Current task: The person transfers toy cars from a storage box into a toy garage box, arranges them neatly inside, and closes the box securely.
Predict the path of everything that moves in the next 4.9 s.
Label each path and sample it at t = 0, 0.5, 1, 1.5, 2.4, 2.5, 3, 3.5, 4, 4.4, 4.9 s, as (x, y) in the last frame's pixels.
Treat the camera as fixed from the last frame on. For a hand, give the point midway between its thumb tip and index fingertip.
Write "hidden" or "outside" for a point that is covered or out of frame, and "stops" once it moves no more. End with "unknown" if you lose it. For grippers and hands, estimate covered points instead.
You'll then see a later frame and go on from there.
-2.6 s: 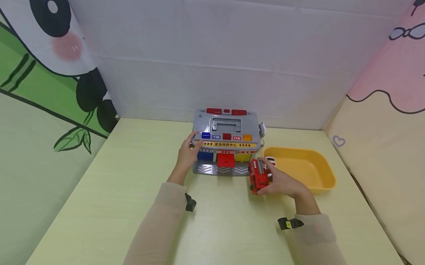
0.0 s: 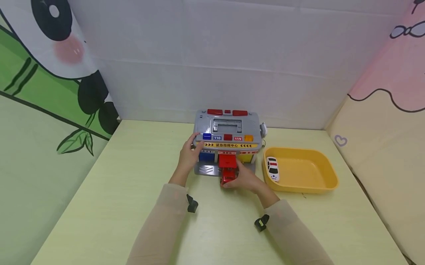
right hand: (220, 170) (219, 168) (223, 167) (224, 167) (224, 166) (225, 165) (232, 159) (229, 159) (227, 153) (225, 151) (226, 149)

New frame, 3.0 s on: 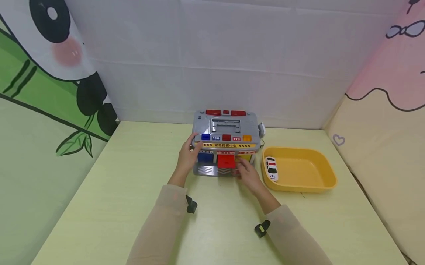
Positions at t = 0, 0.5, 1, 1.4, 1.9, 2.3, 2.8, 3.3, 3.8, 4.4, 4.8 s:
right hand: (231, 159) (228, 159) (225, 154) (224, 152) (225, 149) (225, 148) (225, 148) (225, 149) (229, 150) (239, 157) (247, 159)

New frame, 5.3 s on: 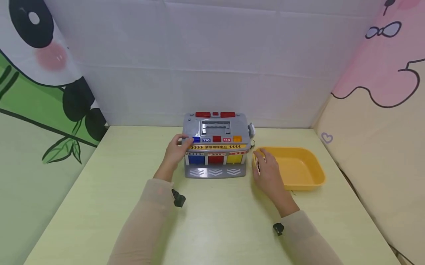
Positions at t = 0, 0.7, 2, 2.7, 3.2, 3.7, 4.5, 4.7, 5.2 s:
white toy police car: (262, 167) (262, 167) (262, 167) (262, 167) (262, 168) (262, 168) (267, 165) (268, 164) (269, 162)
right hand: (247, 159) (255, 160) (263, 160) (255, 164) (256, 165) (256, 166) (262, 162) (263, 160) (264, 157)

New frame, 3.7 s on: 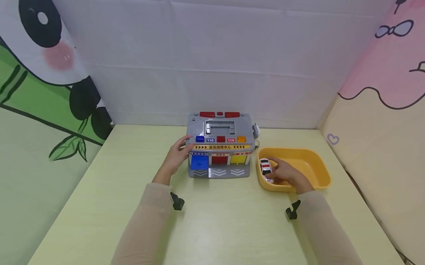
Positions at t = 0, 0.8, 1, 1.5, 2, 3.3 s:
white toy police car: (266, 169) (271, 166) (272, 165) (274, 163) (270, 163) (252, 170)
right hand: (260, 166) (266, 163) (267, 161) (268, 158) (265, 158) (247, 165)

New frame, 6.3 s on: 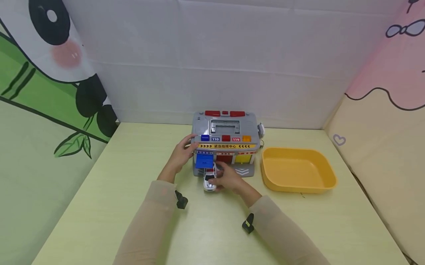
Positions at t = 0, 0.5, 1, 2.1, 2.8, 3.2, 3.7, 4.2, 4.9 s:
right hand: (206, 171) (203, 171) (203, 171) (203, 170) (206, 166) (209, 160) (207, 161) (206, 160) (208, 155)

